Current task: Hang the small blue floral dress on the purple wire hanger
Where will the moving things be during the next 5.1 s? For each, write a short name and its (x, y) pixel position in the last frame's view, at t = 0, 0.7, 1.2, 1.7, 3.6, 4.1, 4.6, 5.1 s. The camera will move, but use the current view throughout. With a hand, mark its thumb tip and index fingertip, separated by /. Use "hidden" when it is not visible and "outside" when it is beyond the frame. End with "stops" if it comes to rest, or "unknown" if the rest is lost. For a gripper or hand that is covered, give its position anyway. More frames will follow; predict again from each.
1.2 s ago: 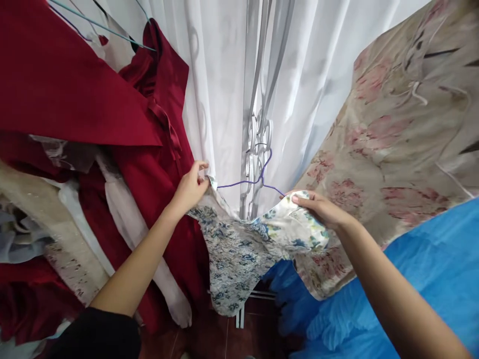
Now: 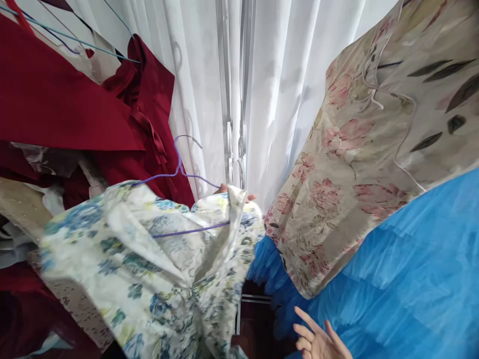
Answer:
small blue floral dress: hidden (225, 272) (216, 261) (230, 244) (233, 298) (274, 308) (255, 265) (222, 241)
purple wire hanger: hidden (235, 201) (228, 200) (228, 200) (228, 200) (228, 200) (228, 200) (226, 192)
right hand: (324, 317)/(296, 310) (272, 286)/(277, 278) (235, 268)/(236, 281) (245, 250)/(242, 258) (247, 261)/(234, 269) (288, 258)/(290, 256) (269, 187)/(270, 190) (262, 198)/(256, 192)

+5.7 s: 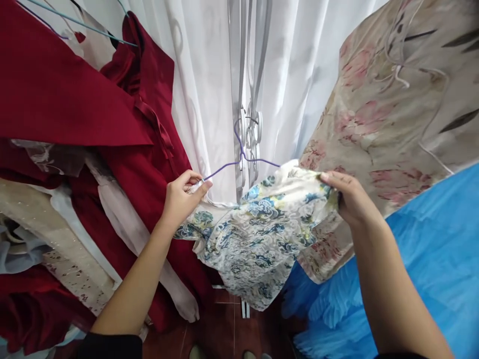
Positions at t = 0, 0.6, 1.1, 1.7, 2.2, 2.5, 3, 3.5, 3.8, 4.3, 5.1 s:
small blue floral dress: (258, 234) (204, 322) (285, 268) (240, 243) (241, 251) (252, 237) (252, 229) (245, 227) (244, 228) (255, 242) (260, 269)
purple wire hanger: (243, 172) (214, 250) (302, 182) (259, 188) stops
left hand: (208, 184)/(203, 183) (236, 190)/(251, 207) (199, 212)/(224, 210) (220, 259)/(220, 254) (223, 267)/(208, 253) (260, 266)/(262, 267) (250, 259)/(252, 260) (249, 270)/(251, 272) (250, 258)/(250, 261) (248, 181)/(249, 180) (227, 234)/(229, 235)
right hand: (315, 178)/(315, 184) (275, 232)/(269, 227) (353, 202)/(343, 207) (299, 244)/(293, 247) (253, 253)/(262, 268) (258, 251)/(265, 266) (257, 203)/(260, 215) (259, 183)/(261, 195) (265, 183)/(264, 193) (260, 200)/(265, 209) (270, 277)/(273, 279)

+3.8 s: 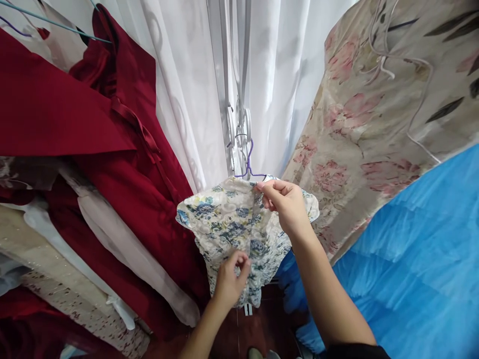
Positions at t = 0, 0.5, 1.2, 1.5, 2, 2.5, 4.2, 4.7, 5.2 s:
small blue floral dress: (239, 231) (251, 245) (259, 270) (272, 310) (307, 293) (262, 259) hidden (235, 262) (234, 250)
purple wire hanger: (249, 173) (249, 173) (249, 173) (249, 173) (249, 173) (249, 173) hidden hidden (244, 186)
left hand: (248, 261)/(249, 263) (241, 182)/(242, 181) (223, 238)/(225, 238) (275, 268)/(278, 275) (274, 300)/(268, 302) (217, 248)/(219, 251) unknown
right hand: (258, 183)/(258, 194) (254, 201)/(260, 210) (270, 277)/(273, 279) (262, 294)/(259, 286) (319, 245)/(329, 254) (281, 189)/(272, 182) (306, 298)/(287, 300) (293, 295)/(282, 293) (263, 275)/(261, 281)

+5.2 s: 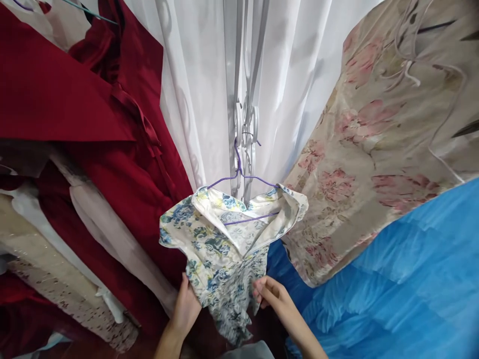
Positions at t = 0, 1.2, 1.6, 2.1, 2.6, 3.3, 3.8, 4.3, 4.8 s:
small blue floral dress: (228, 254) (254, 256) (253, 245) (242, 235) (254, 268) (296, 334) (271, 268) (236, 254) (242, 247)
right hand: (257, 284)/(254, 290) (253, 223)/(255, 236) (252, 213)/(250, 221) (246, 232)/(252, 242) (258, 269)/(262, 276) (302, 302)/(304, 306) (291, 184)/(293, 186) (277, 195)/(272, 193) (296, 208)/(298, 214)

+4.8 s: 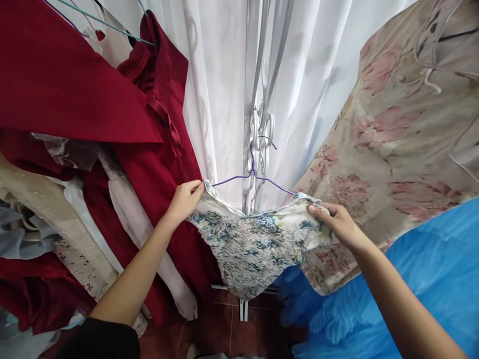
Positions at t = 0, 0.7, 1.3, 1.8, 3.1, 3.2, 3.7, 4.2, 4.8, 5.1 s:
small blue floral dress: (254, 242) (226, 320) (274, 283) (259, 264) (251, 264) (250, 262) (247, 249) (248, 256) (255, 250) (252, 260)
purple wire hanger: (251, 187) (197, 252) (295, 205) (262, 194) stops
left hand: (206, 183)/(199, 196) (210, 193)/(216, 212) unknown
right hand: (308, 209)/(310, 215) (281, 258)/(265, 242) (369, 226)/(356, 231) (344, 232)/(338, 229) (264, 270)/(263, 279) (259, 269)/(260, 280) (253, 282)/(252, 292) (251, 248)/(251, 254) (266, 211)/(262, 215) (271, 215)/(267, 222)

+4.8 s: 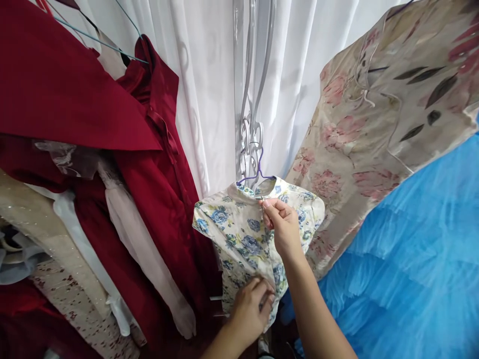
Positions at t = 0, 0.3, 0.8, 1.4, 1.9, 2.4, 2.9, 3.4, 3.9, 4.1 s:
small blue floral dress: (256, 239) (256, 244) (248, 223) (267, 264) (264, 294) (304, 305) (300, 275) (268, 246) (255, 222) (256, 230)
left hand: (267, 291)/(273, 291) (252, 210)/(256, 198) (202, 182)/(205, 185) (208, 227)/(207, 232) (276, 254)/(278, 262) (296, 279)/(298, 283) (285, 275)/(275, 291) (242, 245)/(238, 256) (203, 185)/(203, 175) (209, 185)/(205, 175)
right hand: (264, 200)/(261, 206) (268, 204)/(265, 211) (258, 218)/(263, 229) (271, 257)/(278, 267) (271, 283)/(268, 273) (306, 261)/(303, 263) (308, 200)/(308, 201) (289, 192)/(283, 191) (295, 191)/(290, 189) (297, 199)/(288, 190)

